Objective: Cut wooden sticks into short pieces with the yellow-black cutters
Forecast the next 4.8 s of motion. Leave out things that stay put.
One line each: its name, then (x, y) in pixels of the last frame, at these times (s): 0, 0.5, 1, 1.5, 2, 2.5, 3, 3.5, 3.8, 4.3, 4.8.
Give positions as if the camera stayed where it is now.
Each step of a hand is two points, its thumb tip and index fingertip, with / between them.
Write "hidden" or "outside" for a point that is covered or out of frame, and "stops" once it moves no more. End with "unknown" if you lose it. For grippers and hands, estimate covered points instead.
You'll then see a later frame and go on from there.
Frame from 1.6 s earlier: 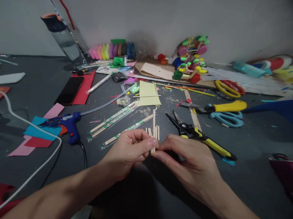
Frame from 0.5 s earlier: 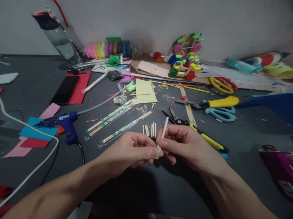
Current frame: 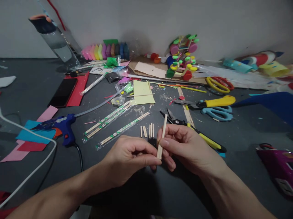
long wooden stick: (163, 136) (162, 135) (162, 135) (163, 136) (165, 134) (163, 132) (161, 131) (166, 130) (163, 132) (161, 132) (162, 135)
short wooden stick pieces: (158, 153) (158, 150) (155, 149) (158, 152) (157, 150) (153, 145) (148, 141) (153, 143) (152, 147) (153, 146) (155, 152)
left hand: (163, 159)/(160, 166) (161, 156)/(159, 163) (163, 157)/(155, 163) (161, 155)/(159, 163) (157, 152)/(158, 161) (155, 146)/(154, 157) (144, 146)/(141, 154) (153, 135)/(150, 148) (157, 145)/(153, 158) (158, 150)/(157, 161) (158, 155)/(153, 169)
right hand: (157, 139)/(161, 144) (158, 141)/(159, 143) (154, 146)/(156, 147) (155, 143)/(160, 149) (156, 140)/(160, 146) (152, 139)/(154, 143) (145, 138)/(153, 145) (152, 139)/(159, 144) (149, 144)/(156, 149) (151, 142)/(157, 148) (155, 144)/(162, 150)

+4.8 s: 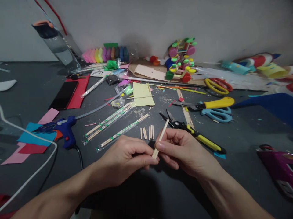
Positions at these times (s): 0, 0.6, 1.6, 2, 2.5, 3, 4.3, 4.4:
yellow-black cutters: (189, 129) (189, 129) (184, 139) (200, 160) (187, 162) (184, 162) (180, 165) (179, 165)
long wooden stick: (162, 137) (159, 134) (157, 127) (156, 126) (158, 132) stops
short wooden stick pieces: (155, 154) (151, 147) (152, 142) (150, 142) (152, 148) (152, 149) hidden hidden
left hand: (157, 157)/(153, 171) (156, 150)/(154, 161) (154, 147)/(151, 155) (154, 144)/(151, 156) (157, 149)/(151, 165) (158, 150)/(150, 168) (152, 144)/(154, 157) (154, 144)/(154, 158)
right hand: (154, 147)/(162, 152) (146, 142)/(155, 151) (194, 151)/(185, 128) (210, 170)/(185, 144) (198, 174)/(171, 151) (194, 171)/(170, 156) (185, 176)/(170, 159) (183, 174)/(171, 163)

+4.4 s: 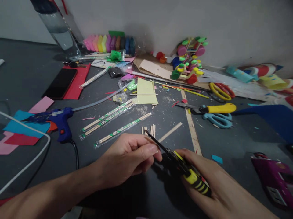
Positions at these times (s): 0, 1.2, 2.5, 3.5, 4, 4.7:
yellow-black cutters: (184, 169) (182, 166) (198, 146) (193, 175) (189, 168) (197, 156)
short wooden stick pieces: hidden (154, 154) (160, 151) hidden hidden (161, 154)
left hand: (161, 146)/(160, 161) (161, 145)/(162, 161) (165, 151)/(172, 158) (163, 154)/(154, 177) (165, 153)/(164, 165) (166, 153)/(174, 161)
right hand: (185, 178)/(173, 166) (185, 172)/(177, 166) (194, 153)/(190, 138) (189, 182)/(180, 156) (190, 174)/(181, 157) (190, 161)/(187, 149)

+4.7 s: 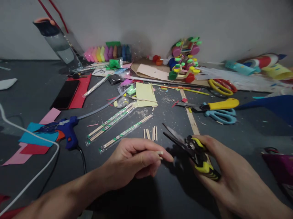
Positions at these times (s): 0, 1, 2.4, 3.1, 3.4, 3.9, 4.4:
yellow-black cutters: (198, 155) (199, 174) (204, 139) stops
short wooden stick pieces: (160, 155) (161, 159) (157, 146) (146, 152) (144, 150) (140, 146) (145, 145)
left hand: (164, 153)/(172, 160) (163, 156)/(160, 178) (164, 144)/(164, 161) (169, 152)/(160, 162) (161, 138)/(159, 150) (144, 127)/(150, 134) (152, 135)/(158, 135)
right hand: (193, 160)/(188, 148) (196, 176)/(192, 171) (164, 146)/(157, 146) (160, 145)/(160, 151) (156, 149)/(147, 135) (155, 152)/(149, 149) (148, 152)/(141, 156)

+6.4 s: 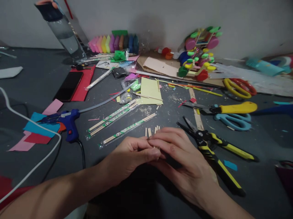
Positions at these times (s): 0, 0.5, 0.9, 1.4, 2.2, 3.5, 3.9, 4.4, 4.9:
yellow-black cutters: (209, 145) (209, 145) (209, 145) (209, 145) (209, 145) (209, 145) (209, 145) (212, 148) (182, 150)
short wooden stick pieces: (156, 150) (155, 156) (160, 153) (157, 149) (158, 152) (159, 157) (155, 144) (151, 134) (151, 136)
left hand: (163, 151)/(168, 161) (164, 154)/(162, 165) (164, 151)/(161, 165) (163, 151)/(161, 164) (163, 155)/(159, 166) (167, 161)/(167, 176) (159, 146)/(164, 148) (156, 136)/(158, 140) (152, 136)/(154, 147)
right hand: (152, 156)/(147, 144) (150, 166)/(145, 145) (152, 158)/(149, 144) (155, 163)/(148, 136) (171, 155)/(160, 149) (160, 153)/(163, 163) (205, 128)/(202, 117) (213, 162)/(216, 144) (181, 159)/(177, 136)

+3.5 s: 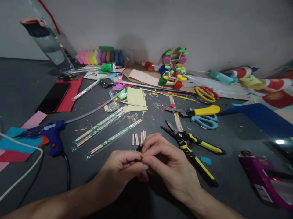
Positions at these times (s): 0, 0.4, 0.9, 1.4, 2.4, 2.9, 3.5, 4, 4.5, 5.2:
yellow-black cutters: (189, 144) (189, 144) (189, 146) (163, 151) (169, 157) (167, 157) (170, 156) (170, 156) (173, 150) (175, 133)
short wooden stick pieces: (141, 158) (139, 147) (135, 138) (135, 140) (135, 144) (135, 142) (134, 142) (133, 140) (133, 140) (153, 164)
left hand: (149, 162)/(150, 176) (142, 148)/(147, 150) (139, 140)/(142, 144) (136, 140)/(138, 150) (138, 144)/(138, 154) (138, 144)/(139, 156) (138, 144)/(141, 148) (137, 143)/(138, 142) (138, 143)/(140, 147) (153, 165)/(154, 174)
right hand: (141, 154)/(144, 163) (176, 129)/(175, 119) (191, 158)/(193, 142) (164, 158)/(159, 138) (170, 164)/(163, 145) (168, 160)/(162, 147) (170, 161)/(163, 148) (171, 160)/(164, 145) (172, 154)/(170, 145) (156, 166)/(154, 165)

